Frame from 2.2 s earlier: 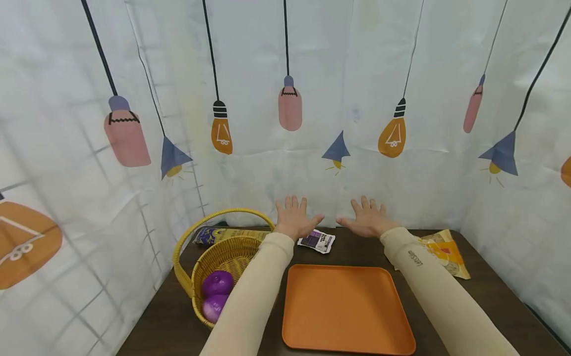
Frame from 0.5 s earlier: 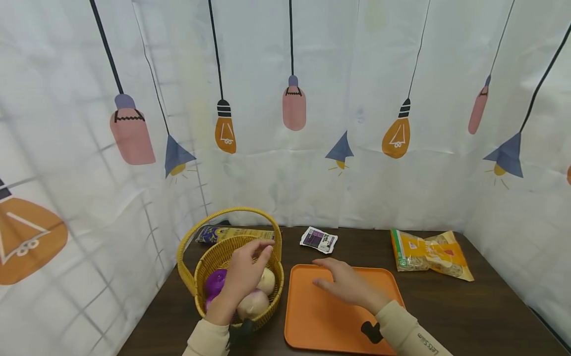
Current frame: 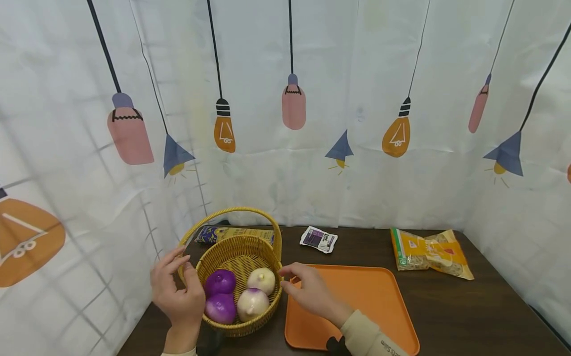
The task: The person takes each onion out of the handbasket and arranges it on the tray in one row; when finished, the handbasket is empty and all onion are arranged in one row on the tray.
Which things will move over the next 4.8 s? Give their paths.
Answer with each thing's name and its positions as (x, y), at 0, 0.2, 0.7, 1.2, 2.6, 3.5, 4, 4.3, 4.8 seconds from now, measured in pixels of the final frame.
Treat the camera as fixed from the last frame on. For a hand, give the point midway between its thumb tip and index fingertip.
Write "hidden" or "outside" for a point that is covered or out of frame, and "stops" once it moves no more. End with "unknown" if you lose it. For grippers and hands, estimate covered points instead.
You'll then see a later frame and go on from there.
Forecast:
white onion with purple blush: (252, 305) (252, 305) (252, 305) (251, 305) (250, 297) (281, 278) (305, 271) (311, 274) (312, 283)
left hand: (173, 262) (149, 269) (175, 266) (180, 272) (181, 273) (185, 277) stops
right hand: (269, 282) (260, 287) (247, 287) (239, 300) (233, 296) (271, 273) (296, 271) (301, 274) (304, 282)

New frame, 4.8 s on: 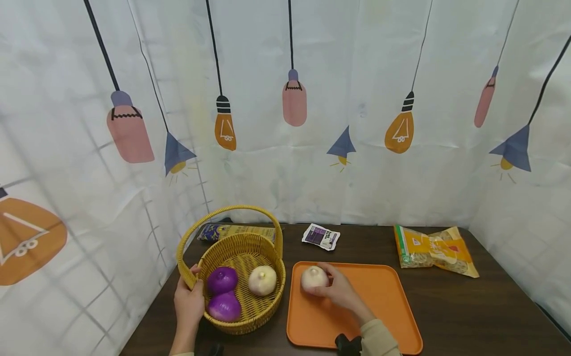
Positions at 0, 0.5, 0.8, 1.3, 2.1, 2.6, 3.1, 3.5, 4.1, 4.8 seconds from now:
white onion with purple blush: (314, 281) (306, 283) stops
white onion with purple blush: (262, 281) (262, 281) (262, 281) (262, 281) (262, 281) (262, 281) (259, 281) (253, 283) (248, 288) (250, 284)
right hand: (305, 280) (297, 283) (296, 284) (296, 284) (290, 271) (251, 273) (242, 273) (240, 281) (234, 292) (237, 281)

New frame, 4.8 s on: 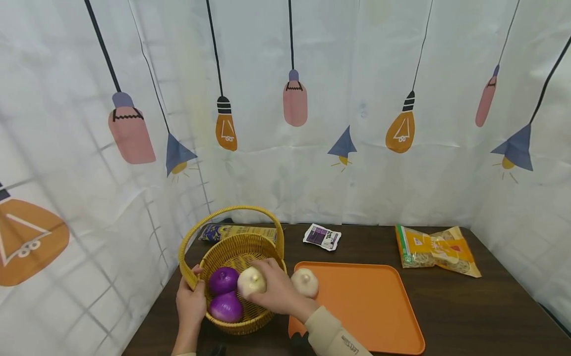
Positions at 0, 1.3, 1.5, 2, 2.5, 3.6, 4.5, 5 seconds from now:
white onion with purple blush: (252, 284) (319, 287) (326, 287) (336, 286) (339, 287) (333, 285) stops
right hand: (238, 281) (308, 287) (316, 287) (330, 285) (332, 287) (328, 287) (332, 276) (293, 278)

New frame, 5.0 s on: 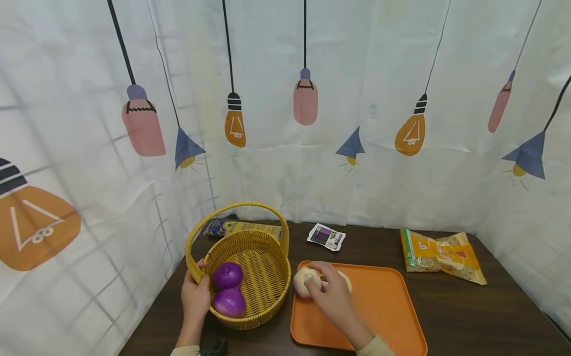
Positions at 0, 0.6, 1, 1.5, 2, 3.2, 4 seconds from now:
purple onion: (229, 303) (229, 303) (229, 303) (229, 302) (230, 302) (246, 292) (280, 287)
right hand: (297, 276) (248, 283) (233, 283) (224, 294) (222, 300) (235, 291) (268, 287)

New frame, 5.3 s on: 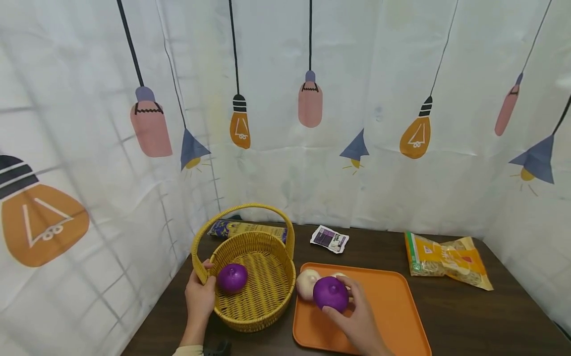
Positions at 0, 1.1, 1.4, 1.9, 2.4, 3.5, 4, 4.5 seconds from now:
purple onion: (330, 295) (374, 285) (375, 290) (375, 292) (371, 292) stops
right hand: (321, 295) (368, 283) (369, 289) (370, 293) (369, 293) (375, 283) (345, 277) (275, 292)

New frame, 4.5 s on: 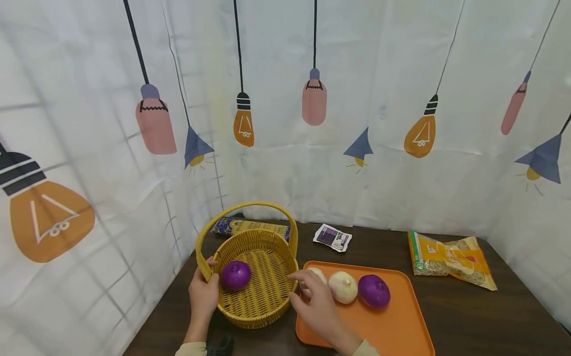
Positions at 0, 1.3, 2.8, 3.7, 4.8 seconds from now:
purple onion: (236, 276) (236, 276) (234, 277) (234, 286) (248, 280)
right hand: (279, 290) (234, 272) (226, 277) (225, 288) (236, 281)

